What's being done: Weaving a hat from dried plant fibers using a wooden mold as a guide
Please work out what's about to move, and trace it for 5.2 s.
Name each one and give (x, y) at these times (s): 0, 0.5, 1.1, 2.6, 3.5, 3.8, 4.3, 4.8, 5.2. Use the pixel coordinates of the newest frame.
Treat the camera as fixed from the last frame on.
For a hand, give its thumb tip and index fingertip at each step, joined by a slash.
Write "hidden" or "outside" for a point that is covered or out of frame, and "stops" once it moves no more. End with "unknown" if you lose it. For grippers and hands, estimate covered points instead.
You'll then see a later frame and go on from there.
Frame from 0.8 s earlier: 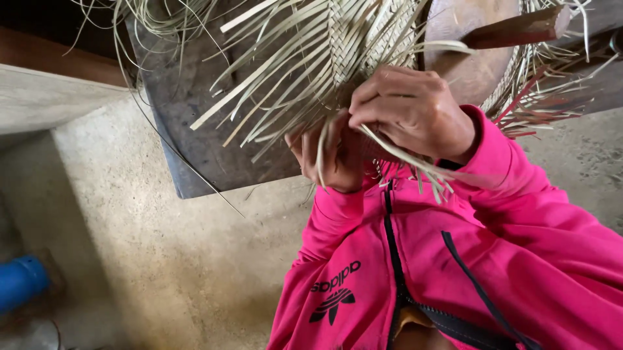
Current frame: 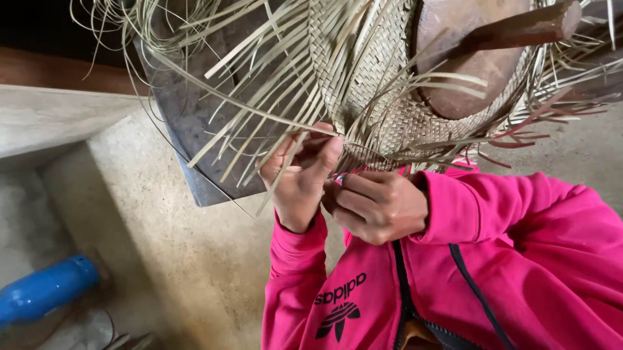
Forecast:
partly woven straw hat: (394, 83) (395, 79) (396, 88) (387, 97) (378, 83) (393, 96) (384, 77) (417, 12) (423, 8)
left hand: (341, 140)/(327, 131) (341, 138)/(323, 129) (329, 146)/(336, 149) (336, 141)/(344, 147) (339, 136)/(342, 141) (346, 133)/(349, 140) (329, 144)/(319, 134) (322, 134)/(318, 126) (327, 136)/(325, 127)
right hand: (332, 211)/(340, 210) (326, 220)/(328, 216) (384, 167)/(414, 90) (352, 156)/(342, 130) (349, 78)/(358, 92) (376, 82)/(366, 96) (326, 147)/(329, 126) (300, 135)/(314, 112) (317, 134)/(316, 127)

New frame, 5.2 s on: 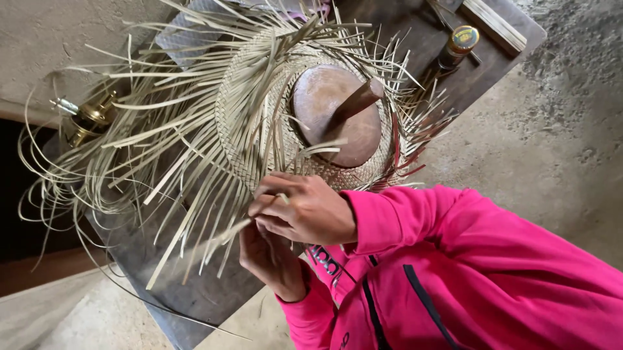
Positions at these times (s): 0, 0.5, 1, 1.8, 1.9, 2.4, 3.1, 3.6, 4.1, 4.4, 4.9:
partly woven straw hat: (292, 112) (270, 148) (256, 158) (260, 158) (256, 159) (253, 160) (259, 150) (257, 148) (251, 147) (266, 141) (299, 173)
left hand: (267, 217)/(265, 211) (254, 212)/(248, 210) (264, 213)/(253, 206) (253, 235)/(254, 226) (243, 238)/(234, 227) (259, 255)/(253, 264) (252, 212)/(253, 202) (261, 209)/(261, 205) (251, 212)/(265, 212) (256, 204)/(264, 201) (263, 214)/(276, 233)
right hand: (256, 218)/(253, 213) (260, 195)/(259, 201) (246, 201)/(253, 209) (258, 207)/(262, 210) (266, 213)/(266, 214) (280, 240)/(277, 235) (248, 194)/(255, 205) (241, 194)/(249, 202) (235, 186)/(244, 194) (247, 146)/(243, 163) unknown

